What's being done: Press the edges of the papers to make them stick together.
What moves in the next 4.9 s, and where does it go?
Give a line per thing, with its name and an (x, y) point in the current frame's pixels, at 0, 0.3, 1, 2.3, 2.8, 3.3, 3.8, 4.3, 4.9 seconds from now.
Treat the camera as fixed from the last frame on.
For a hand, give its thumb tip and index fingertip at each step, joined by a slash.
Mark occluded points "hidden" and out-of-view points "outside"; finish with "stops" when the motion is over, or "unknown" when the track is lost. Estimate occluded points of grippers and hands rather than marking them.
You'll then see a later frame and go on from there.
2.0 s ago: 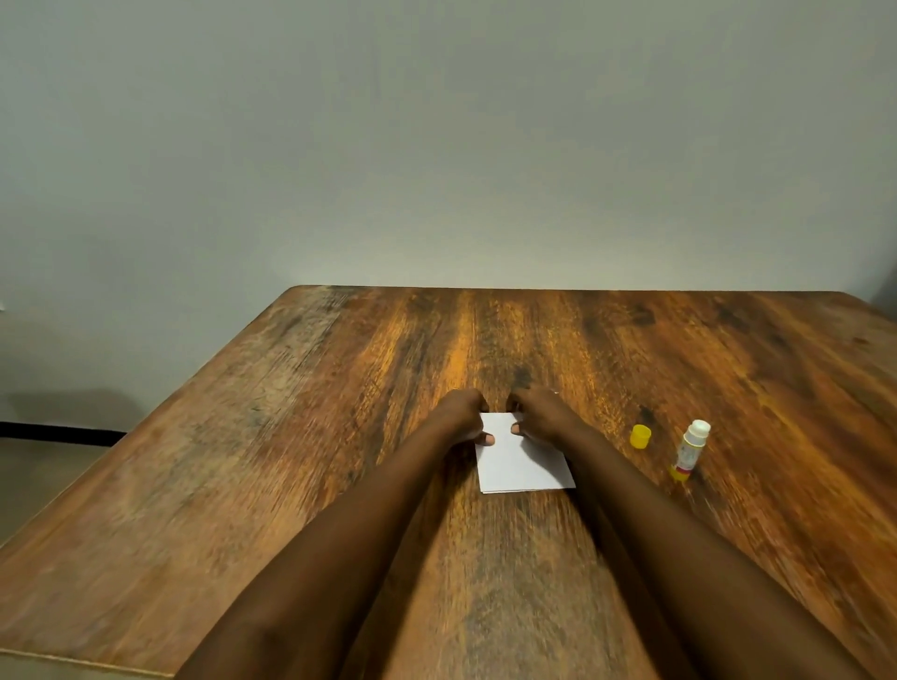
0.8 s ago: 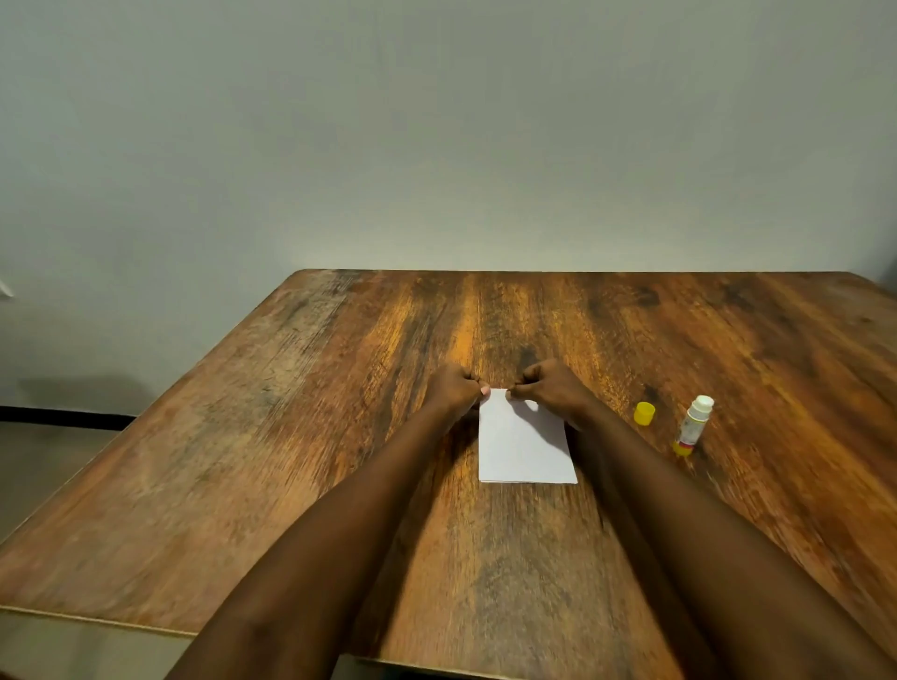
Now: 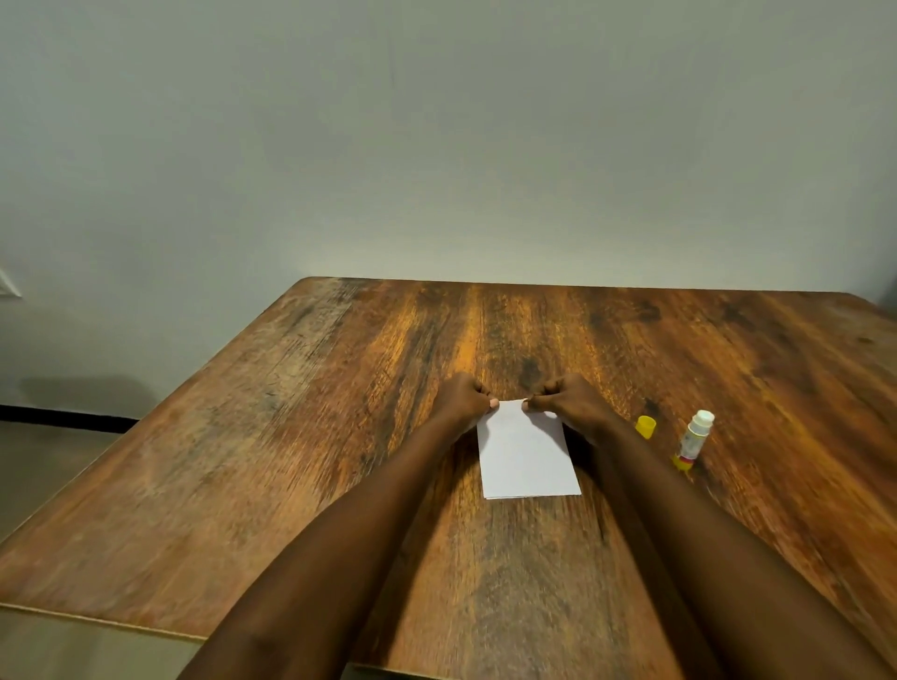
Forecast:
white paper sheets: (527, 450) (521, 452) (516, 450) (509, 456) (500, 458) (502, 458) (497, 459) (499, 458) (489, 456)
right hand: (524, 405)/(528, 414) (525, 410)/(530, 415) (532, 406)/(543, 415) (512, 407)/(516, 418) (510, 413)/(522, 423) (515, 422)/(520, 431) (517, 427)/(520, 439) (522, 427)/(528, 434) (528, 422)/(536, 434)

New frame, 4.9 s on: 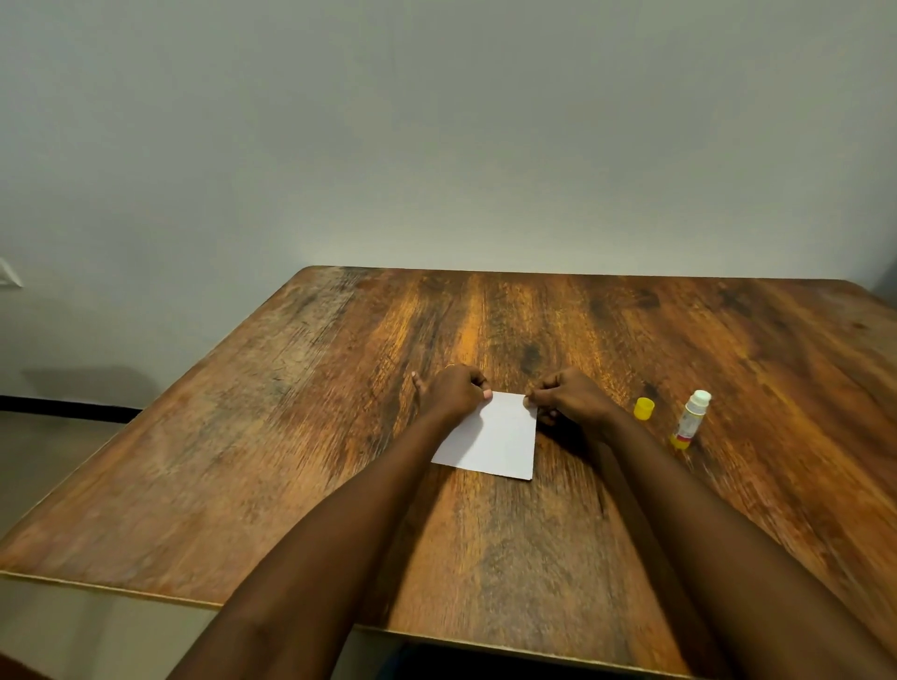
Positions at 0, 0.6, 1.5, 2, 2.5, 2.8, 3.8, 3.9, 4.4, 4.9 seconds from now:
white paper sheets: (492, 436) (487, 432) (487, 429) (490, 427) (493, 429) (486, 425) (492, 431) (492, 430) (493, 422) (490, 408)
left hand: (488, 388)/(486, 395) (469, 392)/(473, 402) (496, 369)/(497, 379) (483, 364)/(484, 372) (495, 372)/(490, 378) (477, 364)/(478, 370) (510, 368)/(508, 375) (508, 368)/(505, 377) (493, 362)/(499, 372) (485, 348)/(489, 356)
right hand: (530, 404)/(538, 414) (518, 394)/(530, 410) (507, 392)/(513, 398) (520, 407)/(533, 412) (507, 392)/(512, 401) (513, 392)/(519, 401) (523, 383)/(523, 392) (521, 383)/(519, 391) (515, 381)/(522, 394) (511, 396)/(520, 405)

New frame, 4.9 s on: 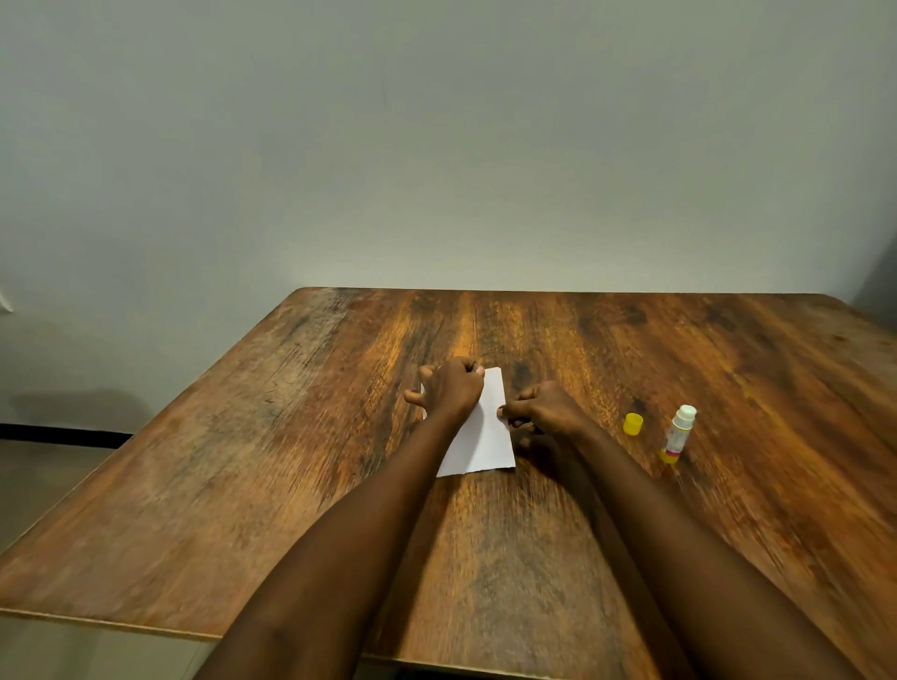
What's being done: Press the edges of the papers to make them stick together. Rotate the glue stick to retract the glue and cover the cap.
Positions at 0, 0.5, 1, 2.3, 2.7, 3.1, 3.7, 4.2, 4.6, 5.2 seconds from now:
glue stick: (677, 435) (677, 435) (677, 435) (635, 402) (524, 383) (498, 372) (501, 360) stops
left hand: (475, 366)/(480, 375) (456, 372)/(451, 384) (440, 402)/(442, 410) (532, 396)/(532, 395) (517, 385)/(527, 381) (495, 374)/(512, 374) (496, 363)/(512, 361) (497, 365)/(504, 362) stops
right hand: (501, 414)/(510, 423) (521, 401)/(520, 406) (512, 402)/(511, 398) (626, 410)/(626, 407) (514, 399)/(510, 387) (495, 404)/(487, 403) (484, 392)/(481, 390) (475, 387)/(502, 393) (485, 396)/(493, 401) (481, 401)/(495, 401)

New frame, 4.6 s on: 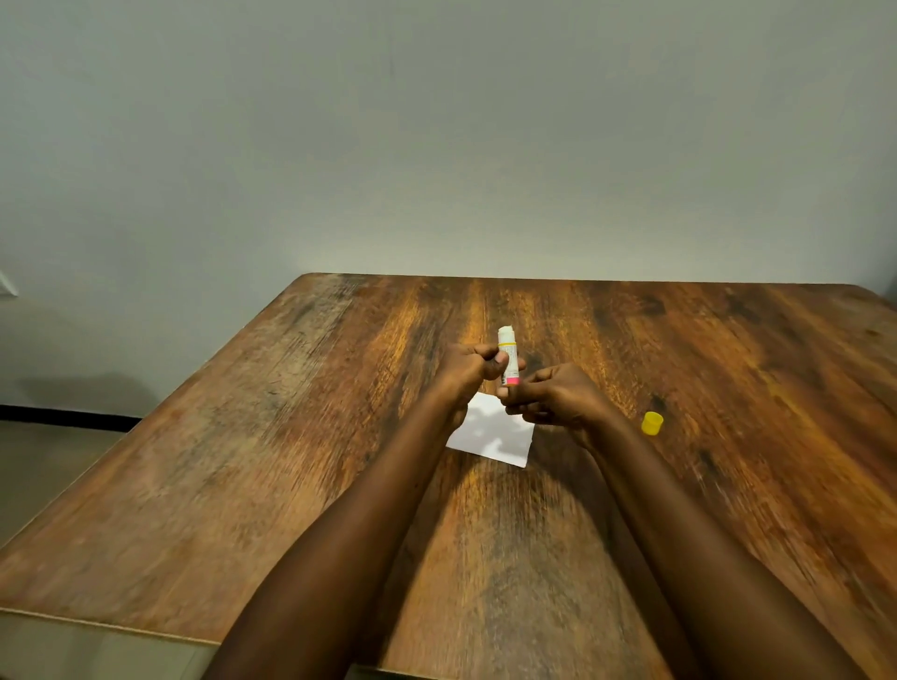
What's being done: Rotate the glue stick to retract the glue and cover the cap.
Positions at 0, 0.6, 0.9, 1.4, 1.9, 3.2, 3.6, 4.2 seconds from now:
right hand: (497, 394)/(505, 399) (493, 399)/(508, 399) (491, 389)/(487, 392) (492, 383)/(498, 383) (492, 387)/(508, 394) (500, 388)/(492, 390) (491, 393)/(518, 391) (497, 390)/(516, 390)

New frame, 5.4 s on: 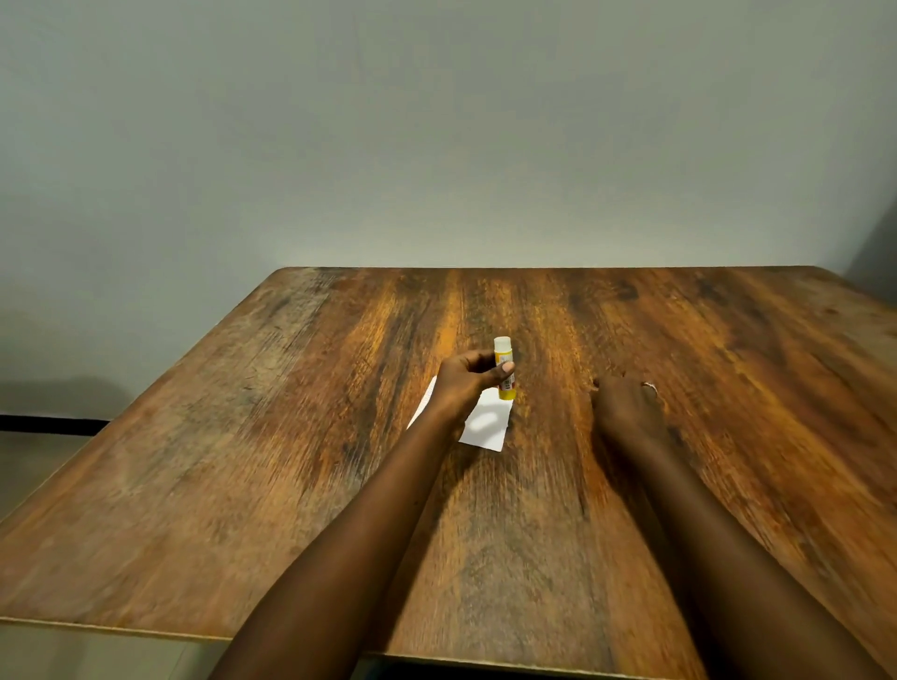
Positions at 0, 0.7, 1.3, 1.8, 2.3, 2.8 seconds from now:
glue stick: (505, 369) (513, 371) (505, 365) (511, 362) (570, 366) (578, 379)
yellow glue cap: hidden (549, 335) (519, 340) (524, 343) (581, 341) (583, 355)
left hand: (506, 367)/(505, 355) (514, 371)/(525, 371) (508, 360)/(517, 374) (517, 354)/(523, 372) (498, 406)/(493, 384) (494, 411)/(476, 380)
right hand: (610, 391)/(609, 385) (551, 334)/(551, 319) (525, 342)/(515, 322) (523, 353)/(525, 326) (573, 351)/(576, 324) (579, 368)/(582, 339)

